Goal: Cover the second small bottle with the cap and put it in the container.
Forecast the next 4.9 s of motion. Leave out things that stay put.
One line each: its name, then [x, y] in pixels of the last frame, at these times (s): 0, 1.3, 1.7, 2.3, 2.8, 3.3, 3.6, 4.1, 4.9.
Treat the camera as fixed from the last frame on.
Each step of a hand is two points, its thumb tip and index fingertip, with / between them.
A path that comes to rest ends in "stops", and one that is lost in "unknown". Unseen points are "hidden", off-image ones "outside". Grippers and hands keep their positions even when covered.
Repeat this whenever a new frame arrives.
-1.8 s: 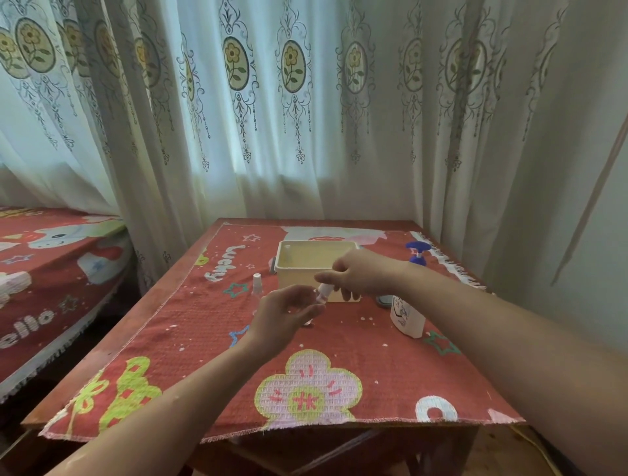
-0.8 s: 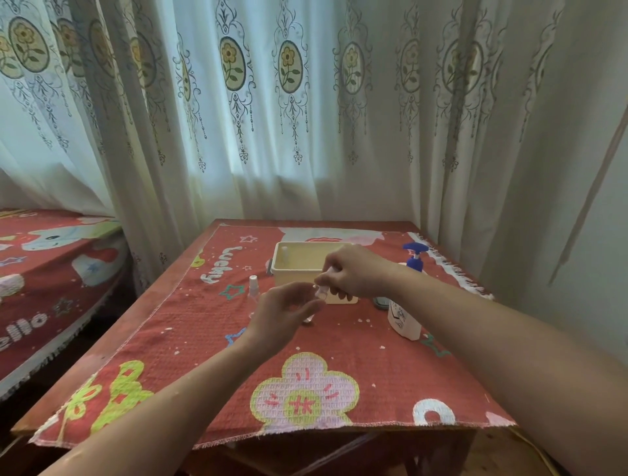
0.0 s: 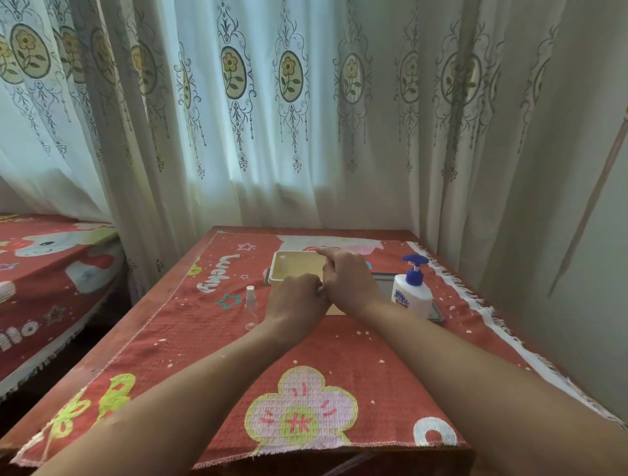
small clear spray bottle: [320, 291] [306, 250] [312, 245] [291, 267] stops
small clear spray bottle: [250, 310] [250, 310] [250, 310] [250, 310] [250, 310] [256, 302] [288, 303] [296, 293] [308, 276]
white spray cap with dip tube: [250, 292] [250, 292] [250, 292] [250, 292] [250, 292] [254, 288] [296, 293] [306, 284] [322, 270]
left hand: [325, 286]/[316, 303] [311, 275]/[309, 245] [278, 261]/[279, 254] [288, 279]/[286, 287] [266, 260]/[260, 246] [266, 308]/[266, 306] [293, 317]/[303, 310] [323, 288]/[325, 291] [311, 287]/[300, 292]
right hand: [330, 262]/[318, 247] [298, 237]/[306, 241] [307, 240]/[313, 241] [292, 271]/[292, 271] [309, 251]/[306, 256] [308, 243]/[304, 247] [294, 270]/[303, 287] [330, 282]/[328, 283] [319, 253]/[314, 258]

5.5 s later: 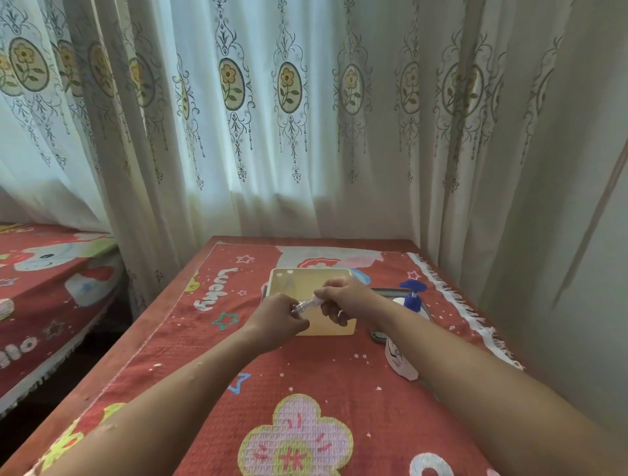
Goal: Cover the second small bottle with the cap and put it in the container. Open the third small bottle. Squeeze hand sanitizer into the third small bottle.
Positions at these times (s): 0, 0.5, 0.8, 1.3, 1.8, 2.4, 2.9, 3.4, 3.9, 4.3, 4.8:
small clear spray bottle: [296, 310] [272, 322] [278, 326] [308, 316] [375, 297] [380, 293] [373, 287] [367, 282] stops
white spray cap with dip tube: [318, 300] [323, 333] [319, 347] [318, 341] stops
white sanitizer bottle with blue pump: [405, 336] [405, 336] [405, 336] [405, 336] [405, 336] [404, 330] [398, 327] [393, 325] [388, 324] stops
left hand: [299, 322]/[289, 325] [281, 328]/[281, 325] [290, 332]/[286, 324] [320, 323]/[318, 315] [382, 305]/[381, 290] [386, 301]/[381, 285] [376, 293]/[373, 275] [373, 287]/[371, 274] [369, 286]/[368, 275] [370, 286]/[368, 279] [360, 278]/[370, 278]
right hand: [318, 290]/[319, 303] [318, 334]/[318, 330] [315, 347]/[314, 342] [332, 304]/[326, 295] [414, 266]/[404, 265] [410, 272]/[392, 300] [399, 271]/[389, 292] [399, 267]/[386, 297] [396, 269]/[383, 295] [391, 276]/[382, 293] [396, 267]/[382, 297]

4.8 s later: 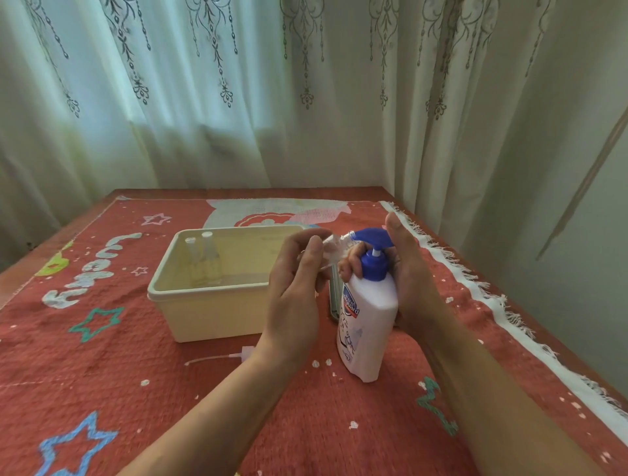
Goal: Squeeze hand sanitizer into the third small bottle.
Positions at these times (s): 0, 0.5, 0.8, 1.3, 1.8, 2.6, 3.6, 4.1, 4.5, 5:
right hand: [382, 215]/[357, 273] [381, 216]/[356, 270] [371, 229]/[360, 272] [374, 222]/[357, 272] [382, 214]/[356, 273] [371, 232]/[359, 273] [373, 231]/[360, 272] [373, 232]/[360, 273] [375, 216]/[356, 272] [376, 215]/[353, 271]

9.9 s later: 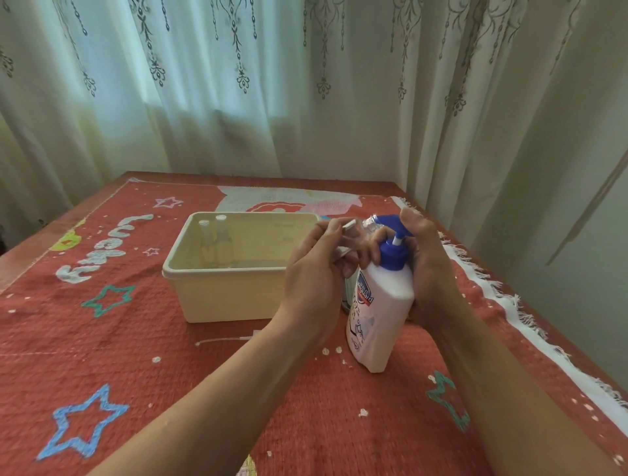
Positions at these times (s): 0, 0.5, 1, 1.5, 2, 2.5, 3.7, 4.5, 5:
right hand: [395, 210]/[374, 260] [397, 208]/[375, 261] [396, 209]/[373, 261] [411, 205]/[373, 262] [395, 210]/[374, 262] [393, 214]/[374, 263] [394, 207]/[372, 260] stops

